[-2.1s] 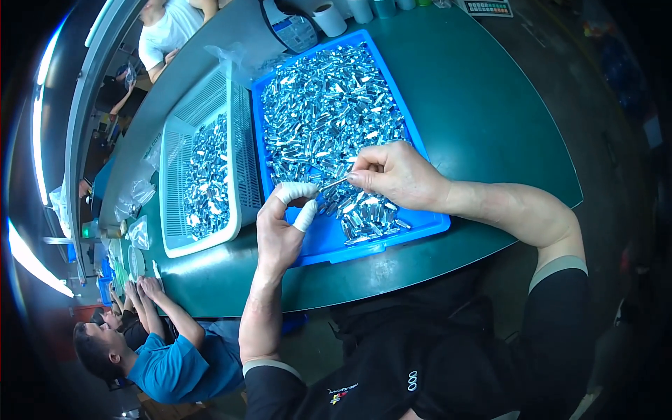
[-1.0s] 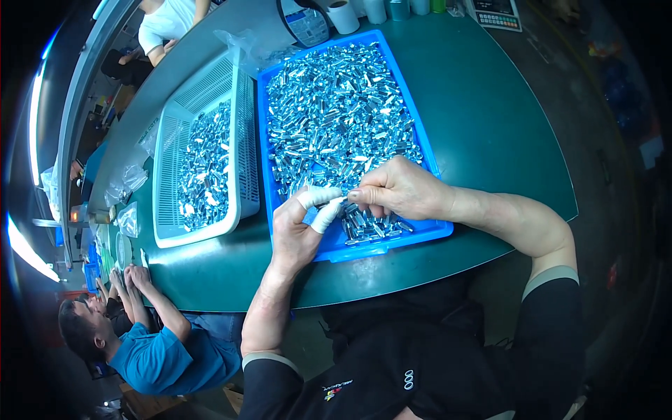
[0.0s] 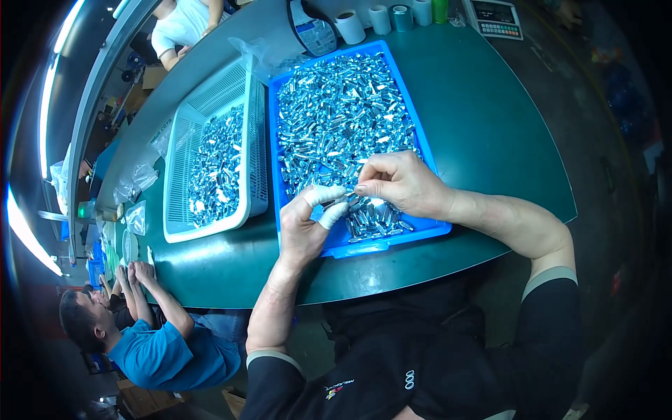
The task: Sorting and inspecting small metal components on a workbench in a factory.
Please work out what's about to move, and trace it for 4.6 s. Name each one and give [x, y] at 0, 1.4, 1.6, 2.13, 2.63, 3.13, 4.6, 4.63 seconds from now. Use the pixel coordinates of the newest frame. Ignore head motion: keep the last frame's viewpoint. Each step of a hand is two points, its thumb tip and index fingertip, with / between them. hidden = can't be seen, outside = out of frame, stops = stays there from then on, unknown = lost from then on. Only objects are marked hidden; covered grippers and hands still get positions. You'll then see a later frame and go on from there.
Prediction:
thin metal rod tool: [350, 193] [353, 179] [354, 165] [347, 152] [343, 150] [349, 152] [343, 172] [343, 171]
small shiny metal component: [338, 199] [340, 182] [337, 168] hidden hidden hidden hidden hidden
left hand: [346, 205]/[342, 191] [342, 190]/[337, 176] [336, 174]/[334, 162] [246, 59]/[239, 56] [218, 81]/[209, 79] [297, 157]/[294, 149] [319, 184]/[320, 171] [318, 185]/[319, 173]
right hand: [357, 182]/[365, 192] [359, 169]/[370, 195] [367, 152]/[372, 182] [368, 143]/[372, 170] [366, 141]/[369, 168] [370, 142]/[373, 167] [363, 164]/[370, 185] [362, 164]/[370, 184]

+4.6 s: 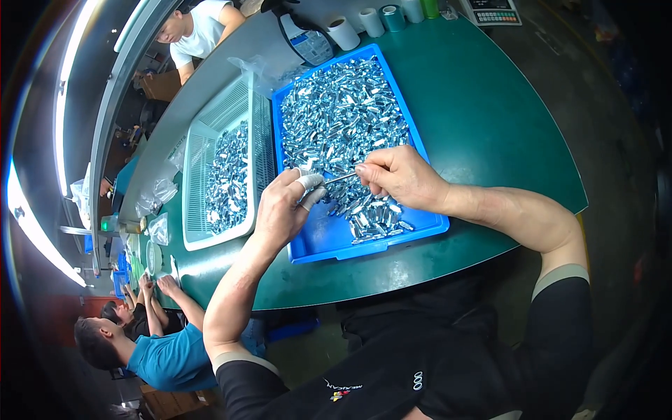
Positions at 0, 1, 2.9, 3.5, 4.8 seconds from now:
thin metal rod tool: [340, 177] [340, 172] [357, 198] [348, 197] [341, 189]
left hand: [321, 192]/[320, 180] [250, 183]/[246, 173] [348, 209]/[346, 196] [340, 209]/[340, 195] [317, 205]/[314, 193]
right hand: [358, 169]/[368, 188] [359, 161]/[370, 183] [365, 197]/[380, 196] [355, 196]/[369, 196] [352, 175]/[368, 195]

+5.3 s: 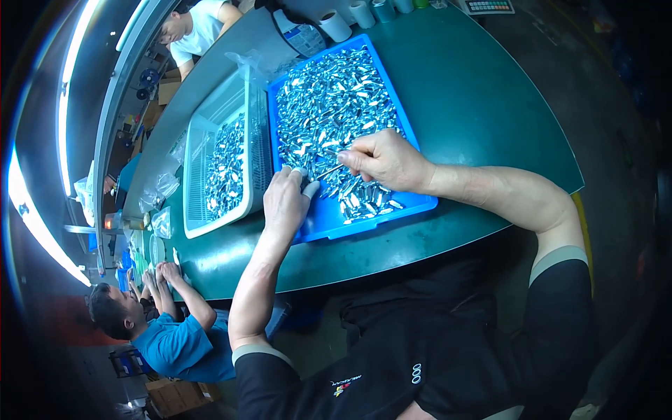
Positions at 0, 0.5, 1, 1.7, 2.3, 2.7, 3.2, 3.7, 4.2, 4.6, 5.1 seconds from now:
thin metal rod tool: [330, 171] [333, 170] [336, 174] [326, 168] [333, 180] [333, 179] [331, 173] [329, 166] [328, 173] [332, 185] [333, 177]
small shiny metal component: hidden [316, 182] [329, 179] hidden hidden hidden hidden hidden hidden hidden hidden
small shiny metal component: hidden hidden hidden hidden [315, 188] [318, 186] [333, 184] hidden hidden hidden hidden
left hand: [311, 185]/[302, 176] [318, 188]/[314, 177] [333, 185]/[329, 174] [313, 187]/[306, 178] [316, 193]/[311, 184] [322, 192]/[316, 183] [336, 191]/[333, 180] [261, 180]/[252, 168] [321, 199]/[321, 186] [315, 188]/[311, 175] [322, 187]/[317, 179]
right hand: [341, 158]/[358, 174] [346, 160]/[354, 163] [342, 168]/[361, 186] [340, 158]/[355, 176] [344, 173]/[353, 175] [347, 174]/[354, 175] [339, 176]/[362, 193] [340, 155]/[355, 177] [339, 165]/[355, 180] [343, 179]/[364, 186] [341, 169]/[357, 184]

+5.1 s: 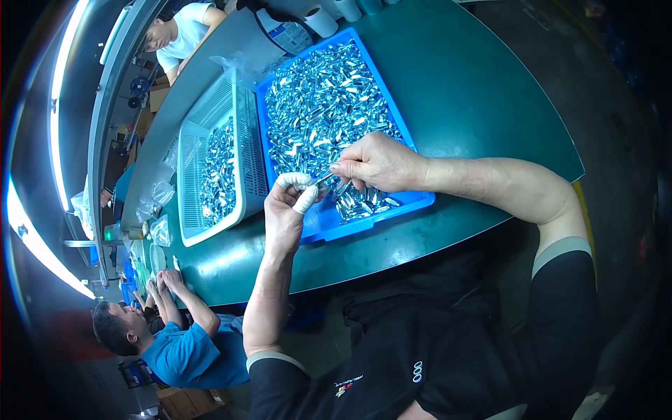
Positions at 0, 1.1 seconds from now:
thin metal rod tool: [324, 177] [317, 166]
left hand: [315, 188]/[309, 180] [273, 193]/[265, 186]
right hand: [333, 169]/[351, 184] [330, 152]/[346, 173]

